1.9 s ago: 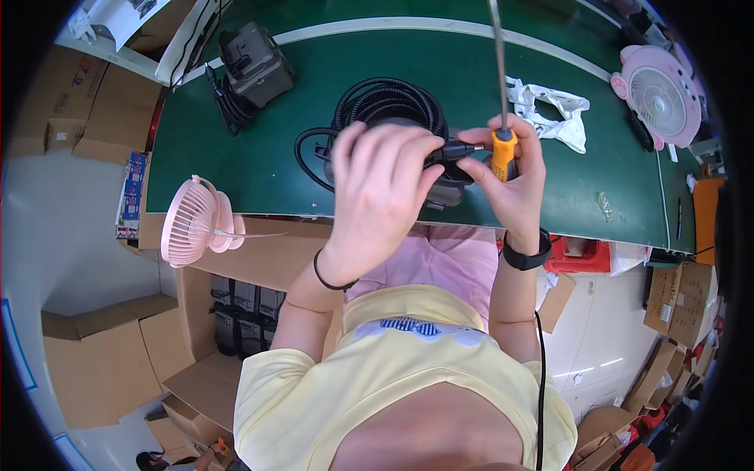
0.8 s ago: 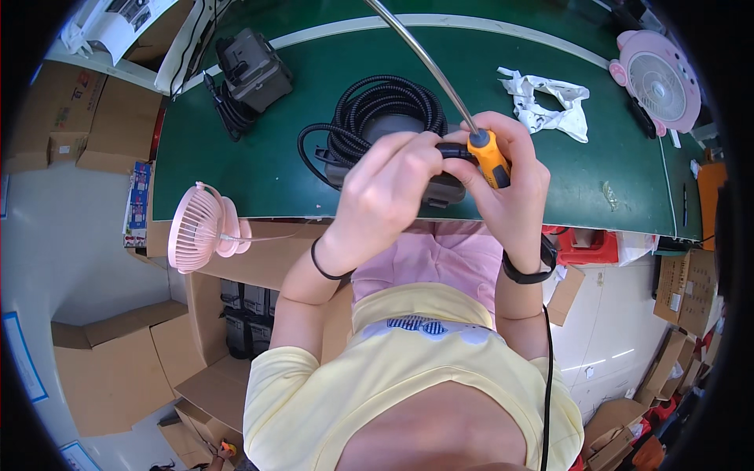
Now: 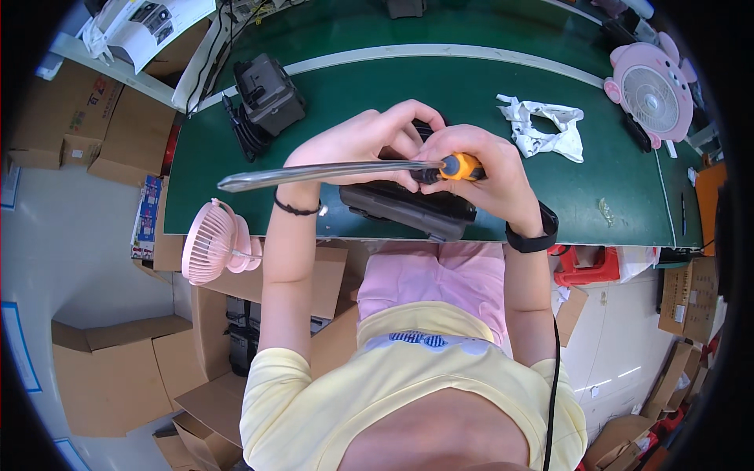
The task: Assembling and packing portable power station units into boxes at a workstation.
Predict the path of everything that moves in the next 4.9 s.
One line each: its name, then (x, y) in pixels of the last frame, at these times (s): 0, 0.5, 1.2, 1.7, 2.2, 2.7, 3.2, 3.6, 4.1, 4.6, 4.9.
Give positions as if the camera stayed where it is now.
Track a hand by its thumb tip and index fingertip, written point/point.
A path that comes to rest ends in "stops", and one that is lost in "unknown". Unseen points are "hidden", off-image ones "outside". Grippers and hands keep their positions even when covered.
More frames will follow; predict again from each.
orange-handled screwdriver: (449, 166) (472, 124) (464, 115) (450, 118) (433, 51) (500, 173) (495, 182) (487, 165) (480, 162) (464, 171) (468, 175)
gray plastic battery case: (408, 205) (408, 205) (408, 205) (408, 205) (408, 205) (426, 195) (420, 189) (410, 181) (418, 191) (387, 204) (393, 208)
coiled black ribbed cable: (418, 135) (420, 120) (424, 138) (429, 144) (417, 83) (372, 74) (356, 133) (328, 146) (391, 171) (368, 255) (388, 276)
left hand: (416, 190)/(436, 128) (432, 143)/(440, 102) (429, 145)/(433, 83) (432, 135)/(447, 97) (418, 70)/(414, 31) (381, 71)/(350, 24) (361, 139)/(344, 144) (395, 212)/(331, 157) (394, 198)/(414, 182) (377, 266)/(382, 266) (398, 281)/(398, 283)
right hand: (428, 189)/(428, 148) (435, 144)/(462, 106) (433, 147)/(450, 100) (437, 135)/(447, 103) (410, 70)/(431, 39) (464, 203)/(498, 161) (475, 201)/(488, 176) (465, 179)/(477, 159) (466, 170)/(468, 159) (454, 180)/(456, 164) (455, 188)/(459, 169)

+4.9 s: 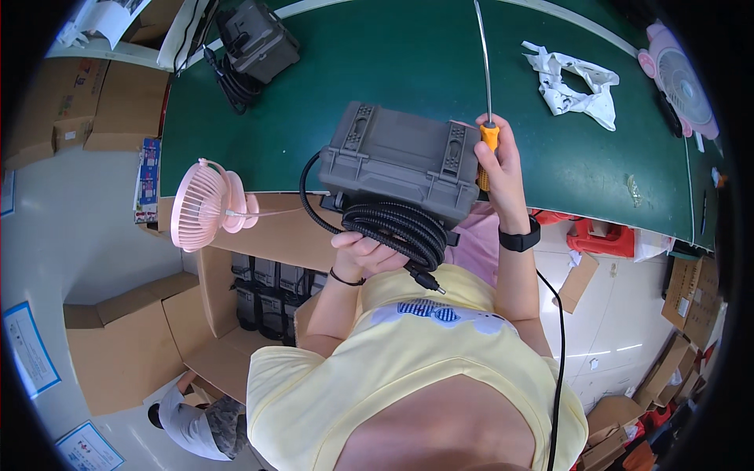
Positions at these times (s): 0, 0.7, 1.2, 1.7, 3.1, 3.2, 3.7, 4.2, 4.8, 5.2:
orange-handled screwdriver: (489, 127) (503, 139) (511, 141) (512, 139) (436, 149) (439, 143) (454, 146) (476, 129) (474, 131) (471, 141)
gray plastic battery case: (401, 160) (399, 172) (409, 173) (411, 169) (377, 131) (380, 125) (375, 129) (323, 35) (265, 34) (254, 41)
coiled black ribbed cable: (395, 233) (393, 245) (405, 259) (404, 255) (373, 134) (380, 128) (372, 128) (312, 6) (251, 21) (239, 23)
left hand: (405, 241)/(405, 242) (412, 221)/(411, 223) (399, 219)/(399, 222) (396, 218)/(395, 221) (342, 153)/(354, 144) (345, 142)/(366, 126) (415, 204)/(329, 190) (361, 53)/(275, 37) (288, 60)/(216, 61) (305, 56)/(263, 52)
right hand: (473, 141)/(478, 119) (473, 173)/(489, 133) (494, 180)/(496, 135) (494, 175)/(497, 134) (418, 179)/(437, 143) (422, 176)/(441, 142) (424, 167)/(443, 134) (450, 145)/(463, 123) (448, 148)/(461, 126) (445, 156)/(458, 135)

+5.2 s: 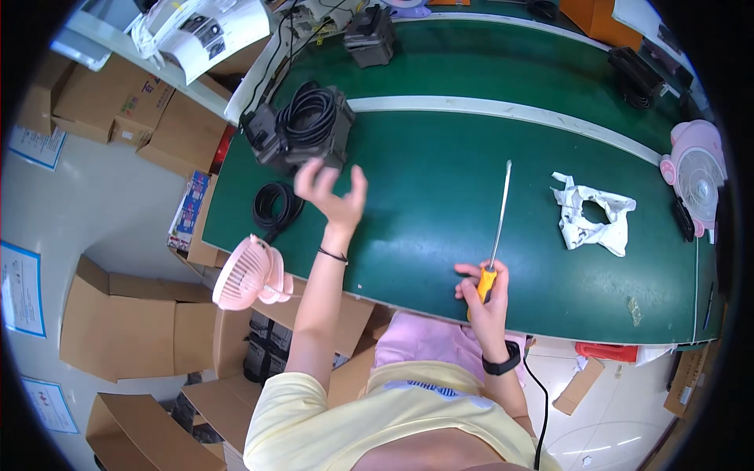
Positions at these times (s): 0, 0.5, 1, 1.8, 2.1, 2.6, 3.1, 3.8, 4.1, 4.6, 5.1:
orange-handled screwdriver: (490, 270) (512, 274) (510, 267) (552, 249) (551, 247) (547, 247) (546, 250) (544, 254) stops
gray plastic battery case: (370, 38) (370, 38) (370, 44) (455, 151) (467, 156) (485, 214) (483, 243) (479, 238) (472, 233) stops
coiled black ribbed cable: hidden hidden hidden hidden hidden hidden (466, 259) (422, 209) (334, 217) (357, 213) (357, 213)
red wire with white connector: hidden hidden hidden (411, 314) (411, 314) (411, 314) (411, 314) (411, 314) (411, 314) (427, 300) (393, 263)
left hand: (361, 166)/(326, 159) (394, 65)/(341, 58) (388, 70)/(337, 69) (494, 319)/(512, 296) (448, 186)/(475, 147) (479, 258)/(492, 223) (454, 188)/(462, 173) (406, 233)/(381, 208) (319, 230)/(292, 216) (424, 302)/(445, 304) (426, 283)/(423, 252)
right hand: (465, 280)/(480, 263) (499, 283)/(512, 268) (499, 274)/(511, 259) (535, 253)/(550, 241) (532, 251)/(550, 239) (537, 254)/(544, 237) (528, 259)/(545, 240) (528, 263)/(543, 244) (527, 264)/(542, 244) stops

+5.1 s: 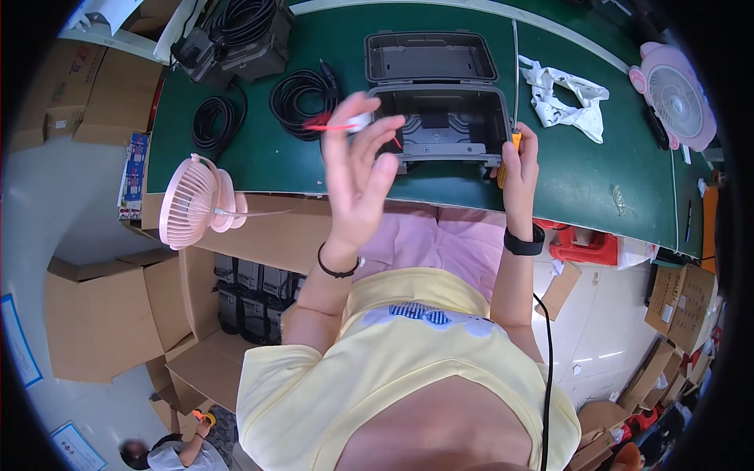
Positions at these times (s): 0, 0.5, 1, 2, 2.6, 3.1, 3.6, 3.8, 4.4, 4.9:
orange-handled screwdriver: (515, 133) (524, 140) (539, 108) (536, 102) (542, 101) (558, 87) (561, 78) (541, 82) (531, 91) (531, 90)
gray plastic battery case: (438, 114) (441, 124) (450, 160) (439, 157) (441, 159) (448, 132) (450, 119) (447, 114) (446, 108) (445, 107)
red wire with white connector: (358, 121) (404, 123) (404, 123) (394, 162) (394, 176) (403, 143) (401, 135) hidden hidden hidden
left hand: (400, 148)/(392, 110) (454, 176)/(467, 143) (443, 213)/(484, 200) (418, 211)/(399, 176) (415, 216)/(406, 187) (429, 185)/(420, 154) (425, 166)/(369, 130) (424, 148)/(373, 115) (416, 138)/(395, 105) (426, 128)/(394, 86)
right hand: (504, 140)/(510, 124) (503, 155)/(516, 129) (520, 116)/(529, 96) (503, 114)/(518, 88) (536, 104)/(530, 83) (539, 85)/(545, 72) (533, 76)/(548, 66) (518, 83)/(531, 72) (512, 92)/(521, 84) (512, 91)/(521, 82)

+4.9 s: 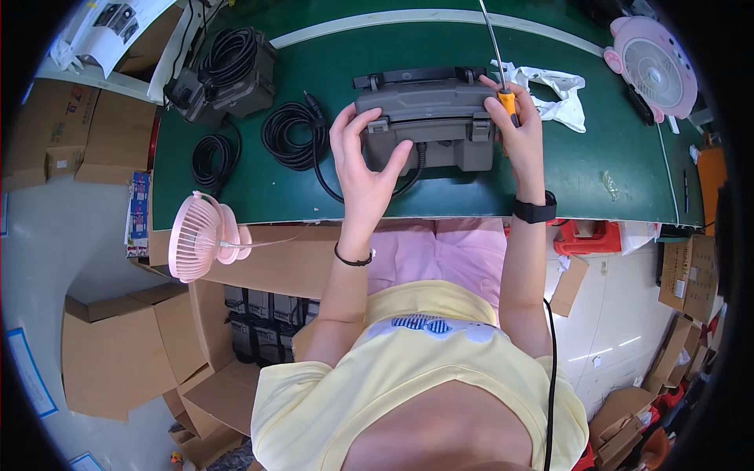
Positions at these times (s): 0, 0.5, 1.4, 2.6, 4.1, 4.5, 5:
orange-handled screwdriver: (505, 93) (545, 128) (523, 120) (447, 102) (477, 172) (471, 179) (471, 181)
gray plastic battery case: (426, 122) (427, 120) (425, 119) (415, 96) (404, 99) stops
left hand: (409, 146)/(373, 110) (415, 145)/(369, 117) (415, 142)/(372, 130) (408, 113)/(387, 78) (366, 72)/(360, 57) (370, 80)/(354, 51) (366, 81)/(348, 52)
right hand: (486, 97)/(495, 87) (519, 119)/(530, 113) (484, 127)/(510, 110) (448, 106)/(454, 91) (479, 185)/(481, 165) (474, 190)/(473, 168) (474, 193)/(473, 168)

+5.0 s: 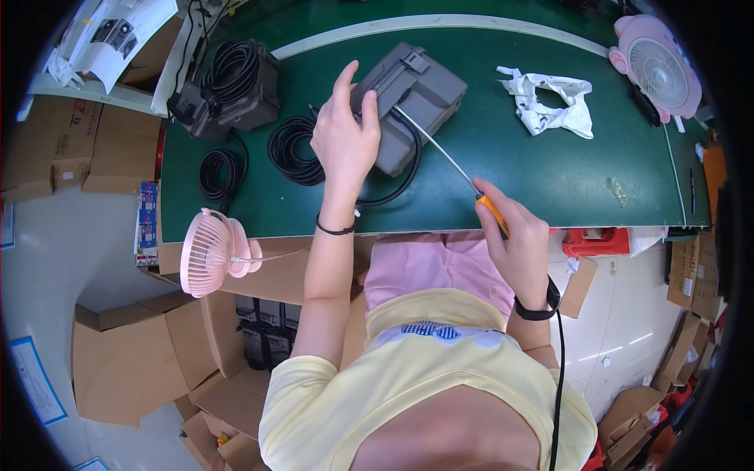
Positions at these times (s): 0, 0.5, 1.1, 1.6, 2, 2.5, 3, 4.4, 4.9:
orange-handled screwdriver: (479, 195) (472, 196) (505, 204) (564, 149) (562, 148) (531, 139) (548, 177) (529, 196) (515, 186)
gray plastic battery case: (406, 108) (407, 108) (416, 108) (484, 152) (478, 150) (466, 154) (410, 150) stops
coiled black ribbed cable: (298, 150) (298, 150) (298, 150) (298, 150) (300, 146) (407, 107) (466, 135) (455, 135) (456, 132)
left hand: (372, 94)/(352, 65) (370, 93)/(358, 69) (383, 98)/(370, 73) (413, 169)/(417, 156) (339, 156)/(314, 130) (399, 181)/(422, 152) (472, 198)/(484, 184) (466, 196)/(462, 188) (457, 193)/(452, 171)
right hand: (482, 207)/(481, 183) (477, 209)/(476, 186) (509, 218)/(511, 191) (544, 162)/(561, 141) (533, 159)/(557, 140) (500, 162)/(525, 131) (504, 198)/(537, 159) (476, 206)/(513, 174) (466, 206)/(497, 171)

